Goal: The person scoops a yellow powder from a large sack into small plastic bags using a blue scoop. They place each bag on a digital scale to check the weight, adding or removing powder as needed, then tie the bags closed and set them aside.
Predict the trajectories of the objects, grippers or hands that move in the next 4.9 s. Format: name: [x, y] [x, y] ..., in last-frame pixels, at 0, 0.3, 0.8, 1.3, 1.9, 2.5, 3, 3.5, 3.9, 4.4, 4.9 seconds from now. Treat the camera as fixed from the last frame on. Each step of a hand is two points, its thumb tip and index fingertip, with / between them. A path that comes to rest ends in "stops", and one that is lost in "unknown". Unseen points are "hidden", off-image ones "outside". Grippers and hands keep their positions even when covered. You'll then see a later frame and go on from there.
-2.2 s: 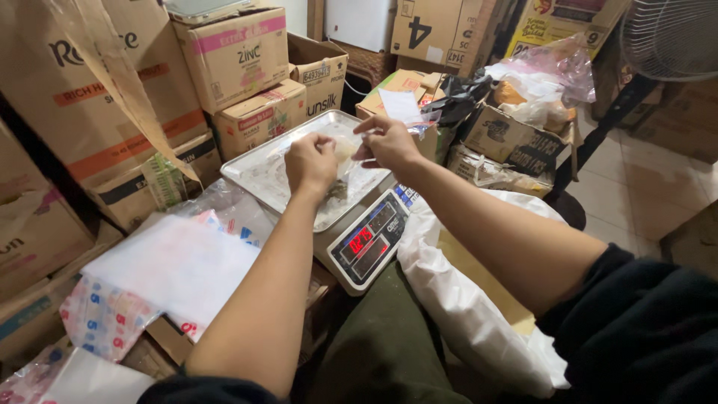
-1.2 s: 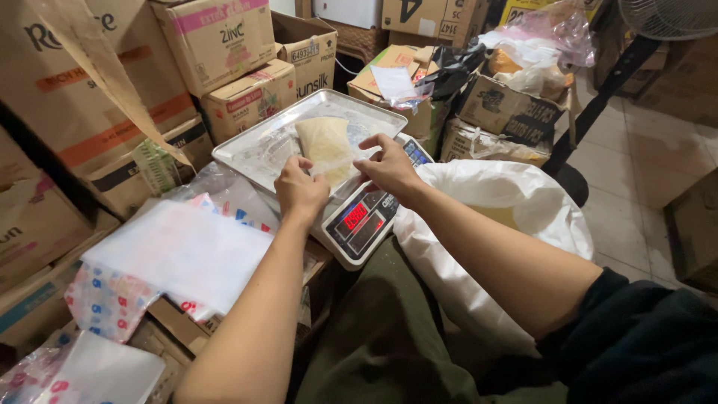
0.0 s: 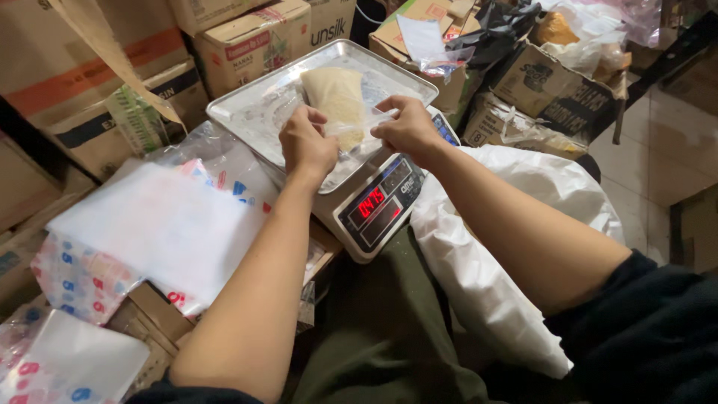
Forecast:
blue plastic scoop: hidden hidden hidden [501, 255] [492, 278] [481, 238] [493, 229] [492, 179] [398, 160] [367, 144] [360, 128]
left hand: [331, 137]/[321, 122] [336, 147]/[351, 130] [348, 153]/[359, 133] [511, 299]/[526, 260] [497, 320]/[508, 292] [495, 323]/[505, 291] [499, 321]/[510, 287] [395, 185]/[390, 162] [332, 147]/[326, 140] [325, 154]/[323, 135] [344, 163]/[311, 141]
right hand: [372, 131]/[374, 111] [413, 133]/[416, 113] [505, 283]/[511, 278] [519, 269]/[520, 265] [501, 286]/[506, 283] [511, 257]/[504, 258] [523, 251]/[516, 254] [540, 201]/[532, 207] [451, 169]/[448, 176] [404, 148]/[405, 152] [394, 147]/[389, 140]

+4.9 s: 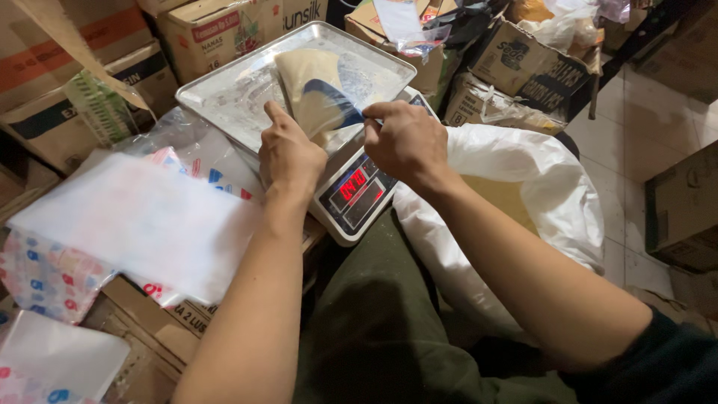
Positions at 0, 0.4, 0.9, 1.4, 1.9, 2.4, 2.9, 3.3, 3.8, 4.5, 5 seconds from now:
small clear plastic bag of yellow powder: [310, 88] [310, 87] [314, 95] [315, 95] [319, 97] [319, 97] [318, 99] [317, 97] [316, 96] [318, 103] [321, 100]
blue plastic scoop: [334, 103] [333, 102] [365, 140] [418, 140] [495, 225] [436, 150] [371, 150] [344, 139] [348, 139] [380, 153] [514, 197]
left hand: [320, 141]/[285, 120] [306, 147]/[282, 119] [307, 145]/[286, 120] [308, 154]/[287, 134] [318, 152]/[304, 136] [307, 156]/[291, 138] [303, 156]/[288, 139] [303, 154]/[289, 141] [304, 155]/[292, 142] [307, 157]/[294, 143] [316, 158]/[303, 142]
right hand: [369, 122]/[365, 116] [372, 141]/[365, 123] [411, 191]/[403, 165] [448, 197]/[453, 174] [525, 241]/[527, 234] [496, 176]/[490, 176] [415, 141]/[416, 139] [381, 126]/[381, 127] [388, 151]/[384, 149] [431, 184]/[425, 178] [561, 236]/[556, 233]

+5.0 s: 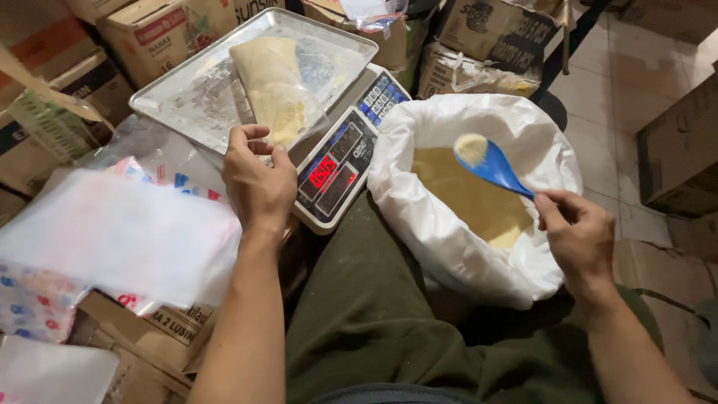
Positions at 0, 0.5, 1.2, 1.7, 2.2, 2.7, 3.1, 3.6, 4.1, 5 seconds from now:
small clear plastic bag of yellow powder: [273, 88] [269, 87] [267, 80] [268, 84] [274, 80] [284, 82] [286, 73] [351, 122] [402, 202] [395, 209]
blue plastic scoop: [489, 164] [501, 215] hidden hidden hidden hidden hidden hidden hidden hidden
left hand: [277, 149]/[261, 134] [277, 149]/[262, 134] [292, 145]/[255, 125] [269, 141]/[248, 127] [260, 85]/[260, 95] [257, 54]/[271, 80] outside/[257, 24] outside [367, 99]/[352, 123] [374, 149]/[379, 113]
right hand: [539, 198]/[535, 195] [531, 247]/[525, 228] [347, 140]/[366, 111] [310, 107]/[325, 140] [292, 54]/[305, 101] [304, 30]/[311, 78] outside/[307, 8] outside [506, 96]/[490, 110] [406, 152]/[389, 125]

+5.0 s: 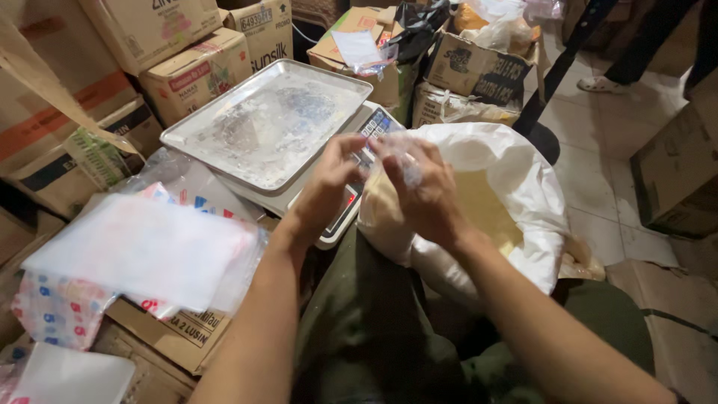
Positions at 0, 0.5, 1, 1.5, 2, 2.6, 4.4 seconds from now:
small clear plastic bag of yellow powder: [384, 213] [401, 227] [391, 235] [392, 238] [409, 226] [398, 234] [505, 145]
left hand: [363, 162]/[369, 136] [411, 171]/[407, 171] [415, 161]/[403, 182] [408, 169]/[403, 182] [424, 189]/[425, 189] [398, 175]/[408, 187] [475, 49]/[450, 61]
right hand: [390, 165]/[376, 145] [401, 150]/[387, 151] [418, 145]/[405, 174] [413, 178]/[402, 207] [472, 105]/[467, 119] [403, 182]/[369, 134] [490, 118]/[492, 95]

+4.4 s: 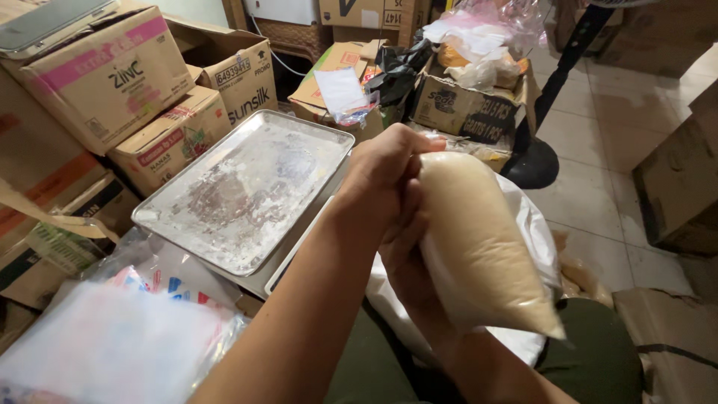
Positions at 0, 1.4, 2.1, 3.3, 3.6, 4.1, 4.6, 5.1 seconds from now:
small clear plastic bag of yellow powder: [480, 241] [384, 254] [371, 284] [372, 310] [371, 313] [365, 303] [367, 291] [370, 299]
left hand: [437, 135]/[410, 152] [399, 217]/[403, 207] [379, 235]/[377, 229] [349, 251]/[356, 238] [353, 249]/[331, 235] [355, 253]/[322, 231] [353, 241]/[323, 218] [363, 233]/[338, 210]
right hand: [463, 205]/[460, 184] [419, 208]/[410, 224] [389, 224]/[379, 234] [362, 249]/[365, 243] [356, 248]/[361, 246] [365, 256]/[360, 245] [364, 248]/[363, 239] [374, 247]/[378, 241]

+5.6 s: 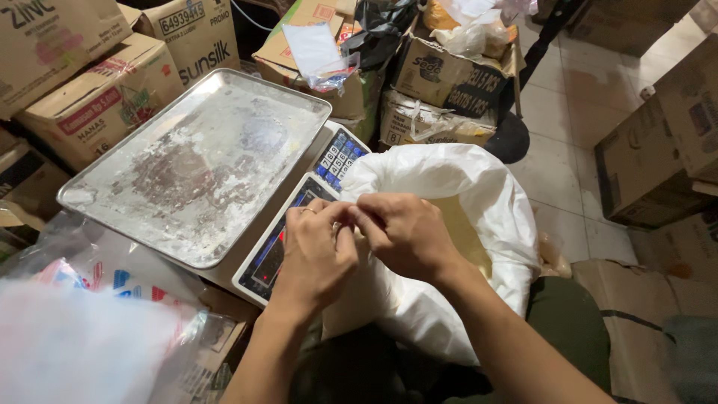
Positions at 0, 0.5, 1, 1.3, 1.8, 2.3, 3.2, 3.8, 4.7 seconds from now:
small clear plastic bag of yellow powder: [359, 294] [345, 291] [344, 298] [344, 297] [374, 284] [523, 265] [665, 287] [554, 246] [580, 258]
left hand: [345, 229]/[355, 217] [341, 237]/[352, 235] [342, 237]/[353, 238] [338, 228]/[351, 226] [345, 192]/[360, 199] [463, 172]/[473, 179] [611, 297]/[591, 271] [567, 267]/[557, 249] [571, 273]/[557, 257]
right hand: [356, 212]/[356, 219] [356, 199]/[351, 223] [356, 188]/[357, 213] [356, 185]/[357, 207] [395, 266]/[380, 230] [507, 292]/[470, 258] [635, 281]/[610, 281] [535, 257]/[543, 247] [577, 241]/[573, 233]

